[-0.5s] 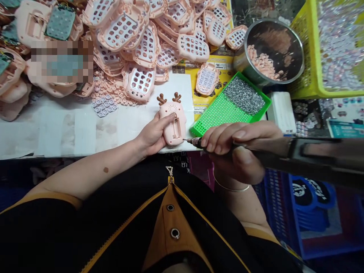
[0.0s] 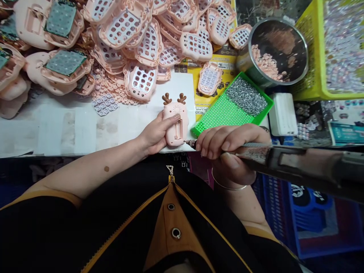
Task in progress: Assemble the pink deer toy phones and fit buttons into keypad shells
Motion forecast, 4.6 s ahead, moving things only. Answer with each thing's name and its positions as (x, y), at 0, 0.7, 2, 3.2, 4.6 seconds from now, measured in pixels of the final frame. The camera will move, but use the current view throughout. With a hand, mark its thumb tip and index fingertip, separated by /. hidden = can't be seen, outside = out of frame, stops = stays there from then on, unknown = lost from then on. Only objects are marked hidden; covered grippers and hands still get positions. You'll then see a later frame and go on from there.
pink deer toy phone: (175, 124) (174, 124) (176, 125) (146, 152) outside
electric screwdriver: (290, 165) (299, 124) (262, 180) (333, 224) (333, 224)
left hand: (180, 115)/(177, 108) (180, 114)/(175, 108) (180, 115)/(176, 110) (132, 159)/(156, 133) outside/(12, 157)
right hand: (218, 158)/(226, 156) (258, 112)/(251, 119) (186, 166)/(197, 165) (176, 182)/(182, 143) (119, 151)/(125, 144)

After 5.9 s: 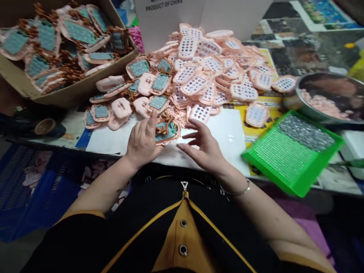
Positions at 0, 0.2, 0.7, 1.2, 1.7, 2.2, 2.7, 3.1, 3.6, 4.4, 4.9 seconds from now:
pink phone back shell with circuit board: (166, 133) (185, 145) (179, 165) (181, 163) (187, 159) (186, 161) (187, 161) (190, 167) (190, 161) (184, 145) (190, 135)
brown antler piece: (165, 127) (189, 139) (186, 155) (186, 147) (210, 140) (202, 143) (198, 143) (206, 151) (202, 143) (192, 125) (198, 114)
pink keypad shell with buttons: (257, 114) (257, 114) (257, 114) (257, 114) (257, 114) (257, 114) (257, 114) (257, 114) (257, 114) (258, 111) (236, 120)
left hand: (171, 141)/(155, 111) (185, 155)/(179, 123) (189, 171)/(190, 156) (189, 167)/(191, 148) (191, 161)/(197, 150) (196, 156)/(194, 153) (197, 157)/(196, 155) (203, 164)/(201, 161) (200, 157)/(198, 154) (190, 140)/(189, 135) (195, 130)/(198, 132)
right hand: (177, 147)/(184, 123) (180, 154)/(188, 123) (187, 167)/(185, 142) (188, 165)/(178, 158) (214, 145)/(216, 139) (206, 151)/(207, 145) (204, 152)/(203, 151) (204, 148)/(200, 142) (215, 137)/(201, 139) (237, 121)/(243, 126) (236, 141)/(230, 146)

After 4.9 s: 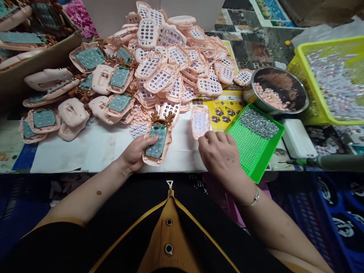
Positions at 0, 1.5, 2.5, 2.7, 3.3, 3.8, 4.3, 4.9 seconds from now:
pink phone back shell with circuit board: (157, 142) (163, 150) (157, 168) (164, 170) (163, 153) (162, 144) (173, 146) (174, 149)
brown antler piece: (163, 118) (168, 121) (167, 129) (178, 135) (167, 124) (172, 122) (184, 127) (185, 130)
pink keypad shell with buttons: (200, 122) (184, 172) (189, 159) (190, 162) (193, 157) (181, 153) (185, 152) (187, 154)
left hand: (161, 137)/(166, 137) (168, 148)/(180, 138) (157, 161)/(171, 148) (168, 168)/(178, 157) (151, 136)/(171, 134) (176, 146)/(165, 127) (187, 153)/(173, 130) (188, 156)/(176, 135)
right hand: (203, 141)/(199, 146) (197, 155)/(165, 158) (205, 151)/(179, 147) (203, 156)/(180, 150) (208, 154)/(179, 146) (181, 156)/(167, 141) (176, 162)/(169, 140) (173, 166)/(168, 138)

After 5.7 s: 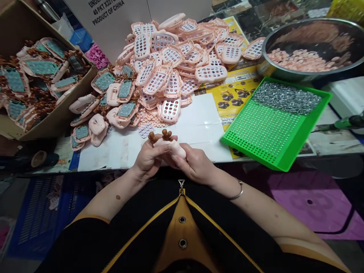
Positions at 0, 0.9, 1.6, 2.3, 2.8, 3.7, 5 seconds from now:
electric screwdriver: (351, 122) (351, 122) (351, 122) (351, 122) hidden (337, 94) (328, 101)
pink phone back shell with circuit board: (169, 149) (178, 143) (178, 135) (181, 132) (208, 146) (208, 144) (207, 147)
brown antler piece: (160, 136) (181, 131) (182, 114) (170, 107) (211, 123) (211, 123) (211, 126)
pink keypad shell with buttons: (171, 155) (180, 149) (182, 138) hidden hidden hidden hidden
left hand: (172, 143)/(169, 138) (176, 141)/(176, 133) (184, 148)/(178, 130) (178, 118)/(189, 123) (212, 137)/(217, 133) (215, 139)/(216, 135) (217, 142)/(215, 137)
right hand: (173, 157)/(169, 149) (178, 151)/(176, 139) (184, 134)/(170, 133) (184, 153)/(183, 155) outside (278, 109)/(293, 95) (233, 127)/(235, 118)

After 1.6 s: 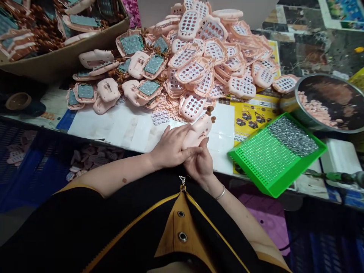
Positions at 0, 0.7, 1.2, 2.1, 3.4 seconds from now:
electric screwdriver: (348, 178) (348, 178) outside outside outside
pink phone back shell with circuit board: (197, 133) (206, 132) (221, 153) (220, 152) (218, 154)
brown antler piece: (211, 114) (209, 103) (233, 133) (230, 133) (229, 136)
left hand: (203, 148)/(199, 129) (212, 116)/(215, 126) (231, 147)/(233, 145) (230, 149)/(228, 145) (231, 152)/(228, 147)
right hand: (205, 135)/(185, 128) (206, 153)/(196, 154) outside (312, 144)/(327, 137) (271, 146)/(270, 138)

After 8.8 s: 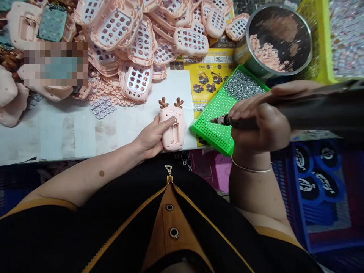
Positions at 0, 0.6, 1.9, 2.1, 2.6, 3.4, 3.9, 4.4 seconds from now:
electric screwdriver: (299, 114) (295, 111) (252, 173) (263, 174) (296, 176) hidden hidden (274, 165)
pink phone back shell with circuit board: (172, 128) (173, 128) (175, 129) (175, 130) (172, 131) (108, 162) (85, 159) hidden
brown antler piece: (171, 103) (172, 102) (172, 106) (173, 106) (170, 106) (91, 143) (61, 137) hidden
pink keypad shell with buttons: hidden hidden hidden hidden hidden (112, 171) (89, 168) hidden
left hand: (178, 117)/(174, 110) (178, 117)/(175, 111) (178, 120)/(176, 112) (178, 120)/(177, 113) (178, 127)/(174, 117) (83, 193)/(110, 155) (66, 171)/(94, 143) outside
right hand: (266, 106)/(272, 96) (231, 112)/(240, 100) (169, 178)/(185, 175) unknown

